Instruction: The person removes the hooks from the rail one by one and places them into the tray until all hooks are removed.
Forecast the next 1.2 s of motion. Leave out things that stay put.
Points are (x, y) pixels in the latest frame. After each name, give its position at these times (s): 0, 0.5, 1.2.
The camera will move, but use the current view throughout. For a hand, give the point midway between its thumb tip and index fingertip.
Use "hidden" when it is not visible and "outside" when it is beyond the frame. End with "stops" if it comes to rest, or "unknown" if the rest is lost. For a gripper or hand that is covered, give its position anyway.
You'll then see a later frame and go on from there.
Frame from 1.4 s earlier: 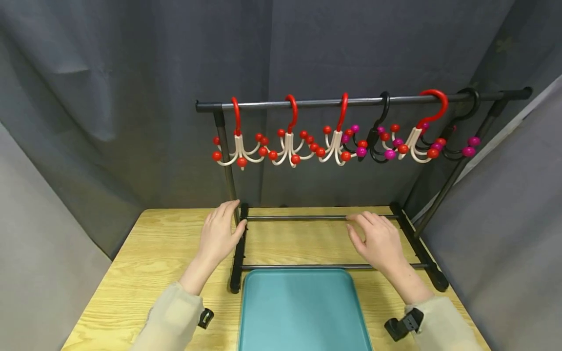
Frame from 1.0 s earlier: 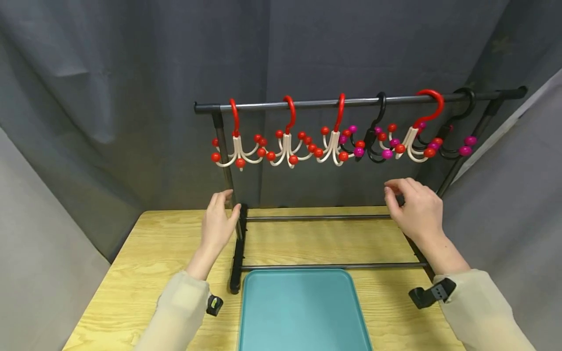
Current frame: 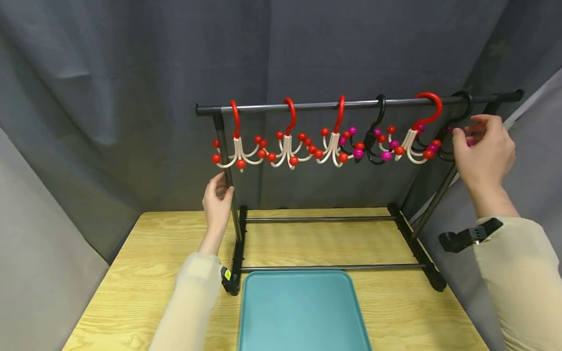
right hand: (471, 123) (472, 108) (476, 105)

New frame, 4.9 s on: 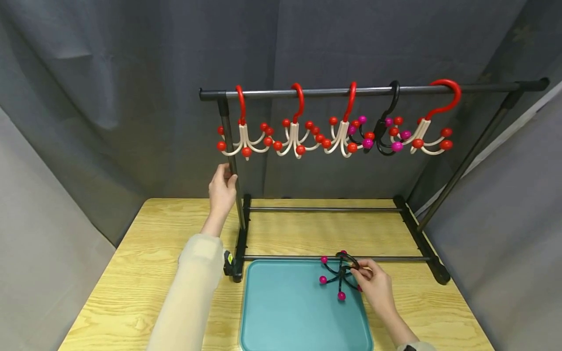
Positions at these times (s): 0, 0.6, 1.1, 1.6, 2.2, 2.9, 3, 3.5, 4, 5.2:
red and white hook with red beads: (424, 125) (424, 125) (424, 125) (424, 125) (424, 125) (424, 125) (424, 125) (430, 122) (449, 113) (420, 158)
right hand: (359, 265) (356, 262) (368, 234) (418, 177) (456, 117) (457, 98) (456, 99) (457, 91) (480, 84) (448, 137)

